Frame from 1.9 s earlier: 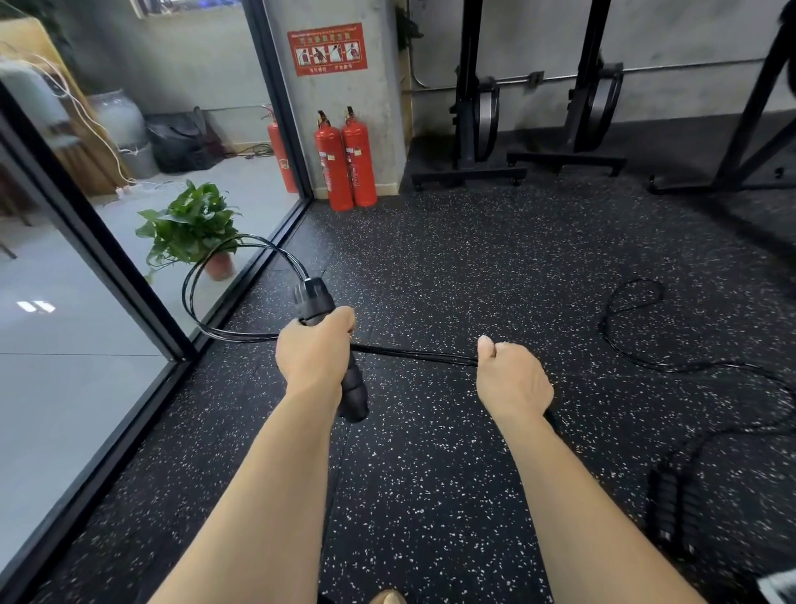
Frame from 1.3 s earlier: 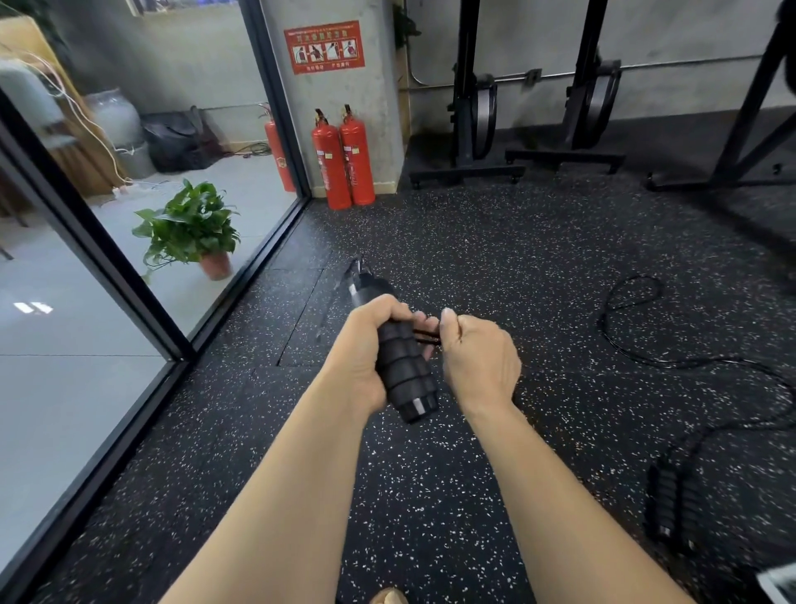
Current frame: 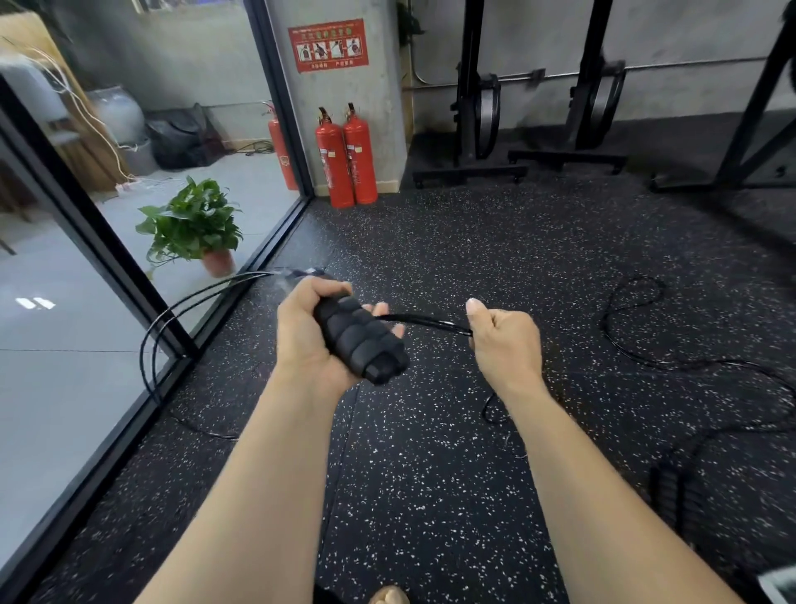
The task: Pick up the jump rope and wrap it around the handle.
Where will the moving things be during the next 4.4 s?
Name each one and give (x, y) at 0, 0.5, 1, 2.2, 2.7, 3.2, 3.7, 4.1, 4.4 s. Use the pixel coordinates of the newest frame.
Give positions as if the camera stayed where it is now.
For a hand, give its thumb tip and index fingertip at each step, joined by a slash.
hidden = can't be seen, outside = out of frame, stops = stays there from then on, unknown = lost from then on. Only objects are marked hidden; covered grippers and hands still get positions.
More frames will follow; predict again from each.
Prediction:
black jump rope with foam handles: (352, 331) (380, 333) (427, 374) (325, 282) (366, 215) (388, 212) (372, 235) (425, 283) (385, 268)
left hand: (358, 284)/(351, 292) (381, 288)/(377, 291) (438, 326)/(446, 317) (344, 227)/(319, 235) (377, 150)/(340, 166) (399, 154)/(365, 172) (381, 180)/(351, 197) (431, 219)/(420, 231) (383, 206)/(378, 219)
right hand: (472, 296)/(485, 344) (449, 315)/(472, 368) (476, 313)/(459, 357) (611, 292)/(621, 346) (611, 326)/(608, 350) (502, 257)/(516, 337) (554, 294)/(578, 353) (543, 272)/(500, 287) (534, 303)/(500, 344)

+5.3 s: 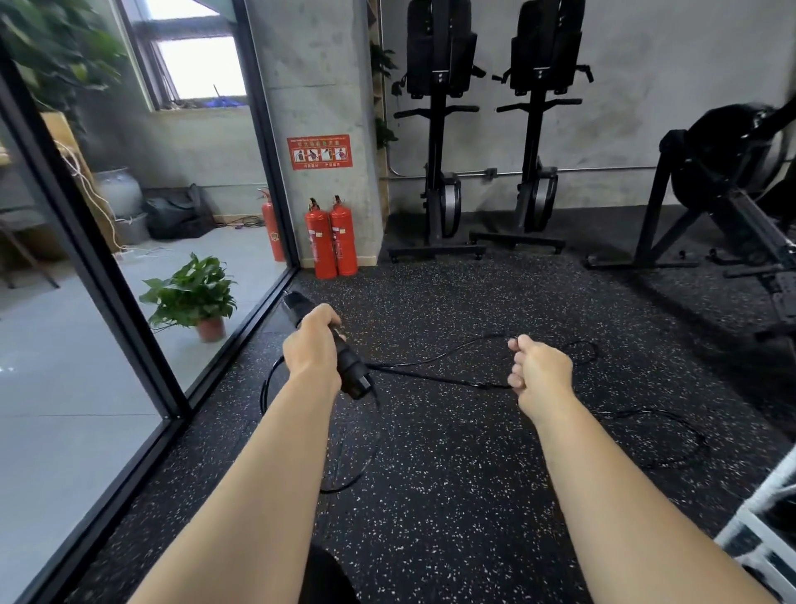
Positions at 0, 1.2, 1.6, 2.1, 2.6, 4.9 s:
black jump rope with foam handles: (333, 347) (372, 307) (370, 335) (361, 337) (342, 361) (383, 357)
left hand: (340, 322)/(333, 325) (380, 281)/(372, 283) (393, 314)/(388, 319) (386, 331)/(385, 331) (364, 367)/(353, 345) (422, 362)/(400, 340)
right hand: (518, 345)/(507, 348) (412, 352)/(396, 334) (438, 344)/(432, 347) (477, 346)/(472, 330) (426, 318)/(417, 316) (411, 335)/(407, 346)

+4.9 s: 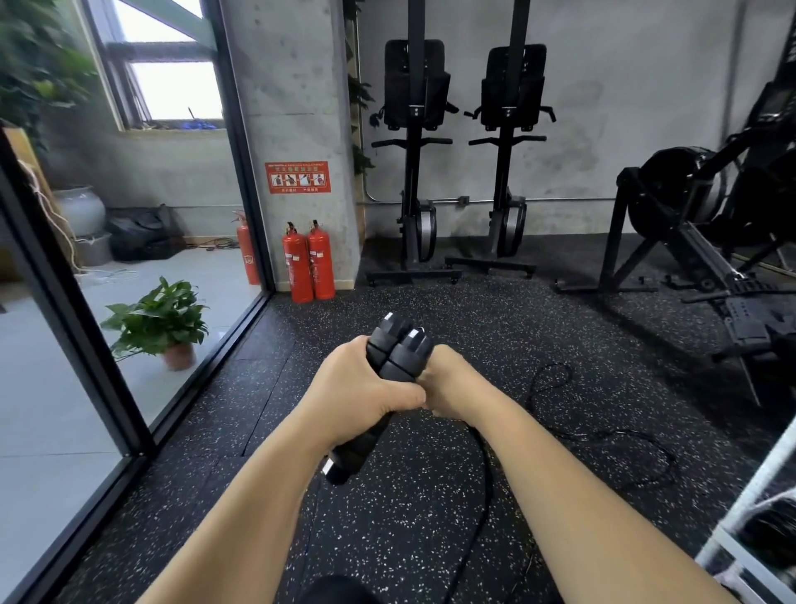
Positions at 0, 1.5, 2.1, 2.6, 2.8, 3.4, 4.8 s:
black jump rope with foam handles: (377, 392) (421, 397) (400, 425) (412, 425) (408, 421) (386, 420) (452, 464)
left hand: (418, 399)/(396, 376) (419, 430)/(419, 388) (426, 439)/(404, 422) (438, 439)/(424, 415) (436, 429)/(415, 416) (412, 427)/(397, 413) (441, 487)/(437, 455)
right hand: (403, 368)/(400, 380) (398, 342)/(410, 374) (420, 417)/(427, 431) (425, 395)/(419, 416) (421, 396)/(414, 414) (416, 407)/(429, 435) (428, 407)/(457, 433)

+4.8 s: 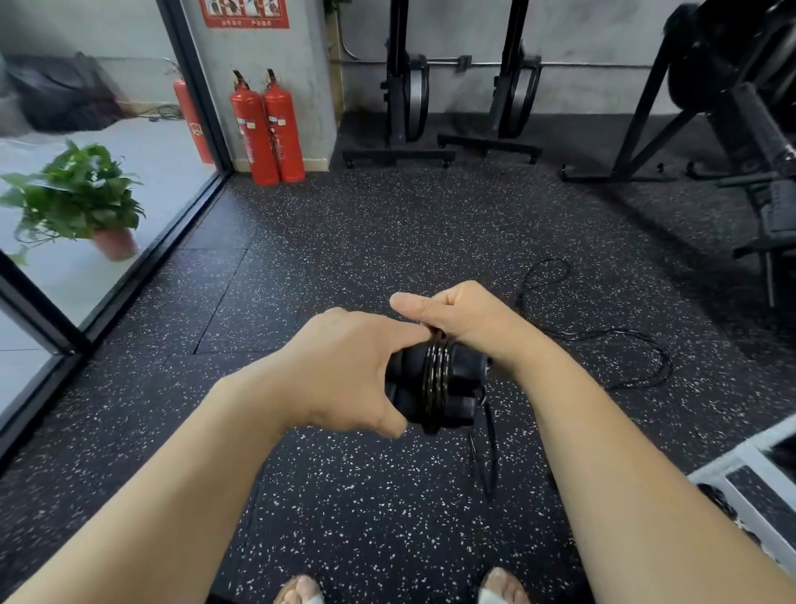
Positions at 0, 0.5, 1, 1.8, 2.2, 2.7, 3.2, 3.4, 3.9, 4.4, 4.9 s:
black jump rope with foam handles: (420, 384) (367, 335) (324, 324) (345, 316) (414, 369) (432, 376) (399, 314) (367, 307) (329, 307) (321, 305) (419, 370)
left hand: (401, 417)/(397, 371) (389, 363)/(372, 336) (354, 350)/(349, 324) (356, 335)/(333, 327) (395, 372)/(411, 338) (415, 395)/(440, 348) (413, 349)/(399, 317) (389, 327)/(363, 317) (347, 337)/(331, 327) (334, 318)/(313, 327) (401, 372)/(402, 344)
right hand: (386, 298)/(432, 339) (403, 330)/(400, 336) (384, 305)/(400, 350) (375, 298)/(420, 329) (411, 260)/(474, 305) (413, 293)/(459, 328) (431, 327)/(424, 340) (411, 300)/(417, 347) (396, 295)/(419, 339) (352, 308)/(405, 344) (401, 277)/(468, 315)

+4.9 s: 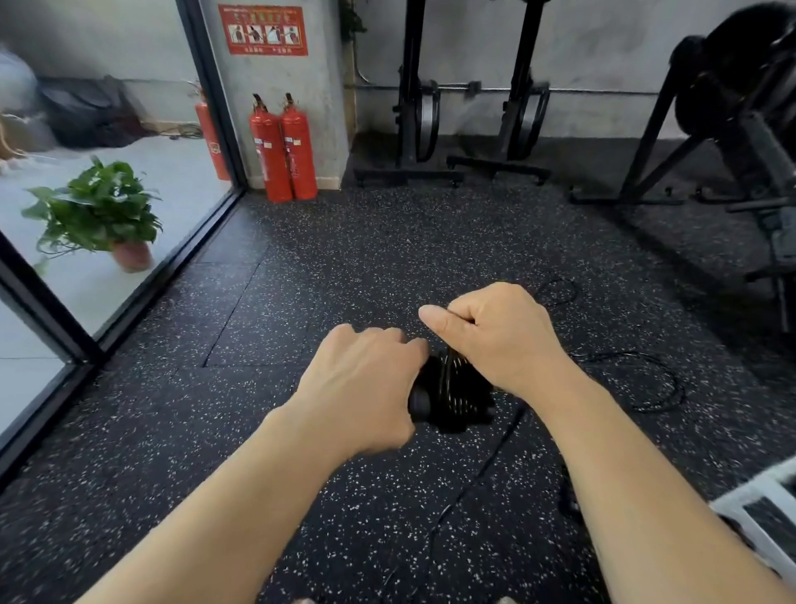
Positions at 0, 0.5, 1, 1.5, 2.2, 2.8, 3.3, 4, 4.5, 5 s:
black jump rope with foam handles: (435, 391) (470, 419) (429, 339) (372, 314) (374, 304) (340, 307) (418, 377) (471, 407) (457, 360) (441, 355)
left hand: (416, 393)/(418, 365) (437, 424)/(441, 399) (427, 368)/(416, 319) (374, 334)/(346, 312) (390, 351)/(361, 332) (357, 346)/(327, 337) (395, 385)/(400, 348) (432, 426)/(452, 388) (440, 422)/(429, 389) (467, 412)/(423, 386)
right hand: (419, 299)/(485, 338) (423, 322)/(450, 364) (430, 368)/(435, 365) (368, 331)/(378, 360) (393, 294)/(401, 350) (410, 307)/(462, 353) (413, 295)/(480, 338) (427, 332)/(476, 371) unknown

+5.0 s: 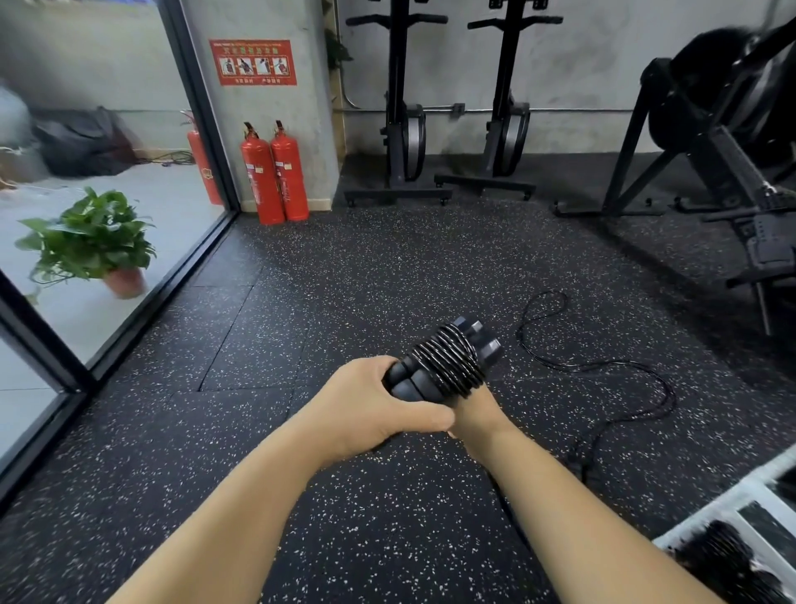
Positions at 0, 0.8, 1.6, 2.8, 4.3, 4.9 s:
black jump rope with foam handles: (430, 371) (336, 335) (466, 425) (375, 334) (450, 425) (375, 317)
left hand: (455, 425)/(413, 401) (348, 362)/(319, 357) (432, 436)/(423, 406) (391, 392)/(374, 372) (407, 468)/(407, 427) (375, 385)/(383, 350)
right hand: (437, 388)/(432, 368) (368, 357)/(412, 388) (415, 331)/(475, 368) (376, 340)/(403, 383) (424, 378)/(435, 389) (382, 346)/(396, 375)

